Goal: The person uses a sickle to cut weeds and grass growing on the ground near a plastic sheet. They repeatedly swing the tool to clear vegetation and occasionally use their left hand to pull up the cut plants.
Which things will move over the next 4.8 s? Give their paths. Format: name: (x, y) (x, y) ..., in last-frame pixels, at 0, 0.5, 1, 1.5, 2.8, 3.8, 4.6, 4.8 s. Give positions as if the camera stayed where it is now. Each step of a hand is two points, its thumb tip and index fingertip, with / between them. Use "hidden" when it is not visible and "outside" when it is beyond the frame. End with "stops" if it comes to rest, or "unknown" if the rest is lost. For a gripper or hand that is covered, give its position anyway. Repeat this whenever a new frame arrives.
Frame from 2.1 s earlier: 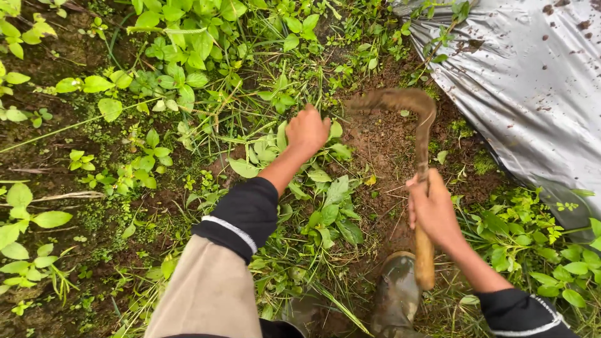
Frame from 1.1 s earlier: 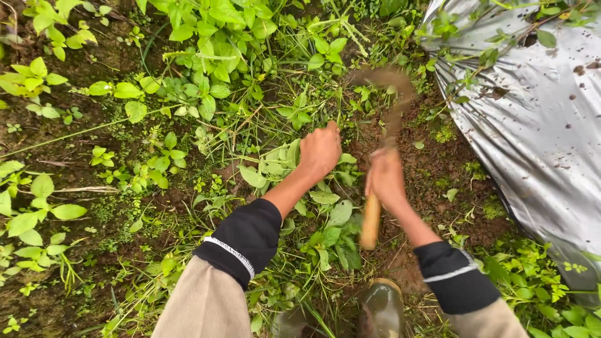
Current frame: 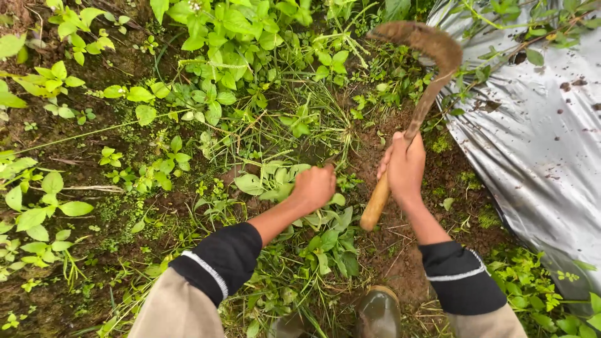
curved sickle with wooden handle: (420, 115) (397, 162) (345, 250) (395, 190) (368, 150) (361, 166) (342, 223) (364, 216)
small broad-leaved green weed: (300, 121) (300, 121) (300, 121) (300, 121) (300, 121) (298, 120) (272, 199) (294, 181)
bunch of cut weeds and grass: (300, 211) (288, 235) (271, 246) (276, 241) (285, 235) stops
left hand: (332, 178)/(330, 180) (286, 252)/(278, 249) (306, 226)/(308, 191) (298, 248)/(298, 224) (253, 156)/(253, 128) (255, 155)/(252, 132) (281, 164)/(279, 141) (272, 181)/(268, 152)
right hand: (399, 134)/(392, 137) (388, 175)/(382, 185) (350, 273)/(348, 270) (389, 207)/(382, 200) (365, 167)/(362, 169) (358, 183)/(357, 183) (360, 263)/(356, 251) (367, 248)/(365, 238)

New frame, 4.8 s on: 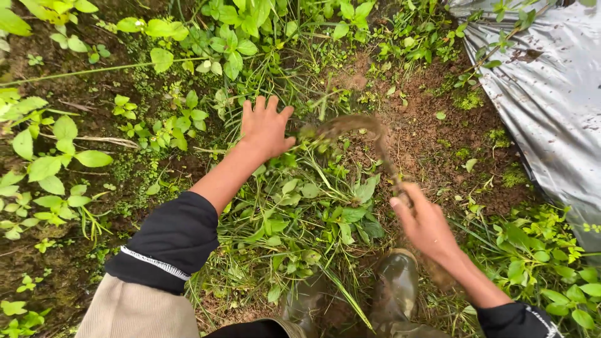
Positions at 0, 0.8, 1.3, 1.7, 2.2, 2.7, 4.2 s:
curved sickle with wooden handle: (393, 174) (415, 155) (421, 136) (422, 139) (399, 134) (390, 149) (397, 157)
small broad-leaved green weed: (319, 139) (352, 96) (353, 86) (356, 85) (356, 87) (358, 93) (360, 141)
right hand: (397, 206)/(393, 196) (410, 172)/(404, 173) (416, 153)/(411, 155) (416, 156)/(409, 158) (395, 147)/(390, 150) (387, 161)/(381, 162) (394, 175)/(392, 177)

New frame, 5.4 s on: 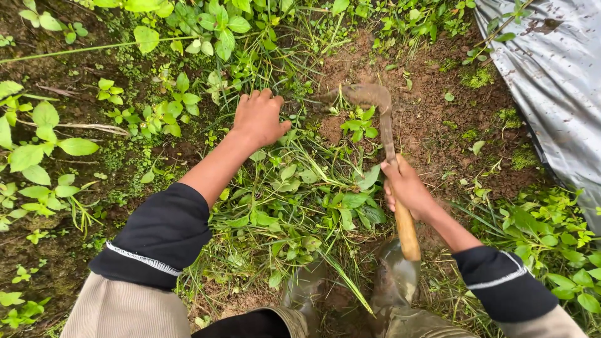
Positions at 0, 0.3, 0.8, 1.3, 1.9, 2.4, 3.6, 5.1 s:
curved sickle with wooden handle: (389, 148) (376, 181) (389, 126) (392, 143) (379, 85) (383, 97) (385, 104) (375, 105)
small broad-leaved green weed: (361, 123) (301, 146) (308, 110) (312, 126) hidden hidden hidden hidden
left hand: (290, 124)/(280, 103) (290, 124)/(280, 104) (290, 124)/(279, 104) (277, 121)/(265, 99) (271, 127)/(258, 107) (279, 120)/(270, 107) (274, 114)/(269, 104) (267, 118)/(260, 100)
right hand: (385, 164)/(380, 168) (388, 209)/(386, 207) (384, 142)/(381, 146) (404, 179)/(404, 168) (375, 101)/(371, 105) (380, 114)/(379, 119) (384, 122)/(380, 127) (373, 121)/(369, 121)

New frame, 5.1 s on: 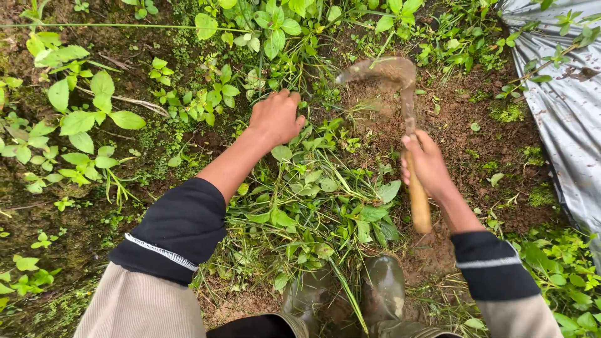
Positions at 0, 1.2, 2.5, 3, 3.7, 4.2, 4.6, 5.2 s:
curved sickle with wooden handle: (409, 124) (395, 142) (408, 128) (370, 134) (377, 122) (357, 148) (352, 163) (388, 132)
bunch of cut weeds and grass: (316, 193) (316, 193) (316, 193) (316, 193) (316, 193) (310, 189) (303, 193) (298, 199)
left hand: (301, 121)/(296, 102) (290, 102)/(280, 77) (294, 102)/(284, 79) (269, 92)/(274, 62) (283, 99)/(278, 68) (283, 97)/(276, 69) (274, 99)/(274, 73) (268, 124)/(273, 81)
right hand: (406, 139)/(400, 139) (394, 158)/(393, 167) (405, 148)/(402, 156) (374, 148)/(375, 157) (373, 143)/(371, 150) (364, 164)/(367, 174) (358, 184)/(363, 191) (387, 160)/(385, 166)

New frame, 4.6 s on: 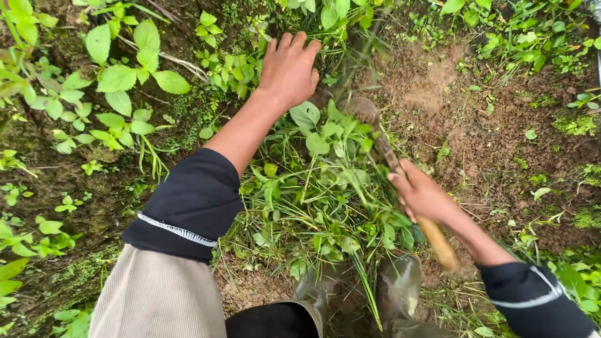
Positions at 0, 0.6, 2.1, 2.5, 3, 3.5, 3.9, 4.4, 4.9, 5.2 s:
curved sickle with wooden handle: (389, 155) (438, 127) (402, 204) (480, 151) (420, 223) (462, 197) (451, 224) (548, 130) (541, 151) (485, 169)
bunch of cut weeds and grass: (329, 180) (326, 187) (338, 206) (340, 207) (338, 210) (352, 203) (354, 201) (367, 197) stops
left hand: (314, 73)/(317, 44) (304, 101)/(316, 53) (370, 183)/(372, 153) (353, 178)/(332, 161) (350, 176)/(355, 150) (365, 175)/(379, 153) (371, 183)/(393, 151) (371, 188)/(381, 162) (398, 172)/(407, 139) (462, 151)/(474, 123)
right hand: (392, 179)/(396, 186) (432, 158)/(428, 164) (409, 231)/(407, 227) (471, 163)/(462, 167) (438, 247)/(433, 242) (455, 216)/(446, 214) (456, 257)/(454, 260) (527, 149)/(520, 147) (509, 169)/(504, 168) (471, 184)/(465, 181)

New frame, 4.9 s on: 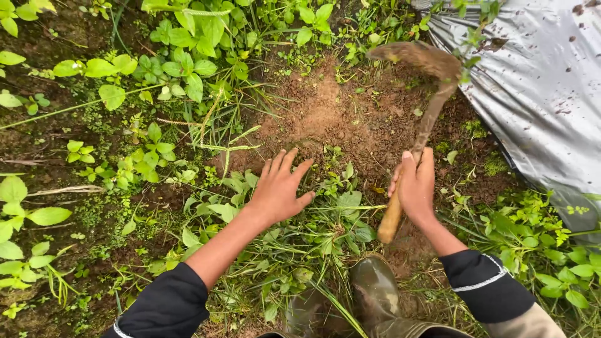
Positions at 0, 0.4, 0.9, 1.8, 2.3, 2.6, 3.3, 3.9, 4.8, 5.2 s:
curved sickle with wooden handle: (424, 130) (395, 158) (422, 141) (398, 153) (431, 125) (425, 103) (416, 135) (413, 154) (468, 87) (462, 84)
left hand: (311, 196)/(310, 163) (353, 157)/(357, 129) (346, 98)/(344, 90) (326, 101)/(325, 89) (350, 101)/(350, 86) (349, 96)/(347, 85) (342, 100)/(339, 82) (345, 100)/(346, 90) (399, 41)/(374, 35) (380, 59)/(378, 48)
right hand: (407, 154)/(403, 154) (389, 176)/(386, 174) (411, 166)/(408, 163) (388, 173)/(385, 175) (418, 146)/(416, 146) (405, 132)/(403, 132) (404, 157)/(401, 154) (401, 176)/(399, 174) (452, 116)/(456, 115) (450, 111)/(453, 110)

